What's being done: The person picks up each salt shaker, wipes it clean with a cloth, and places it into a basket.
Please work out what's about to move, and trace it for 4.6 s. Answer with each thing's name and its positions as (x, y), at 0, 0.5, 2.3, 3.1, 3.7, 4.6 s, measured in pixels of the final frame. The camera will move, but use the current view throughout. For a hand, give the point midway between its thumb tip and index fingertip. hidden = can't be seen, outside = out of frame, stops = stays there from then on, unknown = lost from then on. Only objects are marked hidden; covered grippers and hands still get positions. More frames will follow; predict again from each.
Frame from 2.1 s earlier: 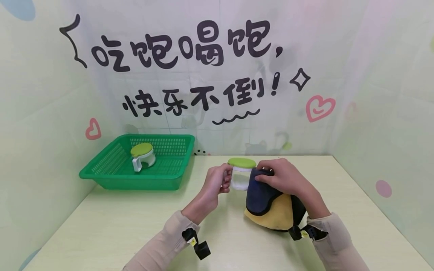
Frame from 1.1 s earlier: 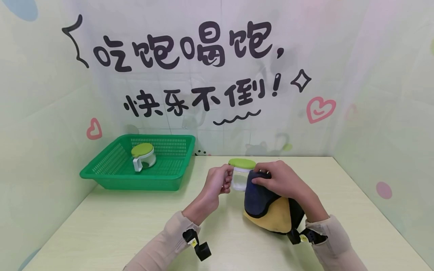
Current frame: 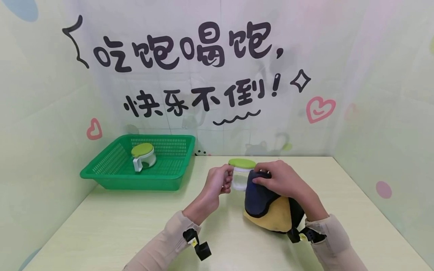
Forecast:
right hand: (247, 179) (251, 177) (256, 176) (256, 178) stops

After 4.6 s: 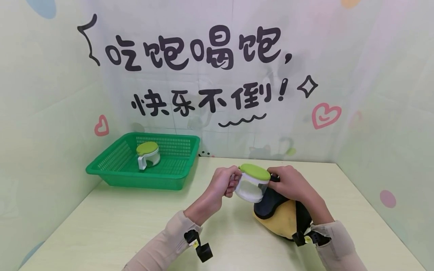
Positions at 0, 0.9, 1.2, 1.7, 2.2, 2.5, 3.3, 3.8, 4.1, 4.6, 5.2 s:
clear salt shaker with green lid: (252, 183) (248, 178) (245, 176) (247, 177) (249, 179) (255, 189) (248, 180) (242, 172) (239, 168) (236, 167) (229, 167)
navy and yellow cloth: (281, 210) (283, 207) (283, 207) (286, 206) (286, 206) (283, 210) (264, 218) (270, 210) (274, 206) (274, 204) (277, 200)
left hand: (231, 178) (226, 172) (224, 170) (222, 172) (220, 172) (222, 173) (215, 167) (209, 163) stops
right hand: (262, 182) (258, 179) (256, 180) (260, 179) (262, 177) (260, 178) (250, 186) (251, 180) (255, 178) (259, 175) (263, 172)

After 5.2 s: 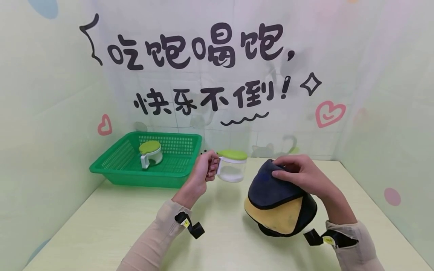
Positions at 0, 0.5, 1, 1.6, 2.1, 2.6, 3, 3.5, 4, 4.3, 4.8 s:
clear salt shaker with green lid: (231, 166) (230, 168) (229, 171) (221, 164) (200, 149) (178, 142) (174, 148) (172, 152) stops
navy and yellow cloth: (279, 199) (282, 196) (286, 193) (284, 194) (283, 195) (283, 193) (284, 191) (285, 187) (285, 184) (288, 182) (293, 187)
left hand: (210, 160) (211, 162) (212, 164) (203, 159) (181, 146) (159, 142) (159, 144) (158, 147) (164, 149) (165, 156) (163, 158)
right hand: (266, 171) (269, 168) (275, 164) (273, 165) (271, 166) (273, 164) (274, 163) (277, 160) (281, 156) (284, 153) (291, 156)

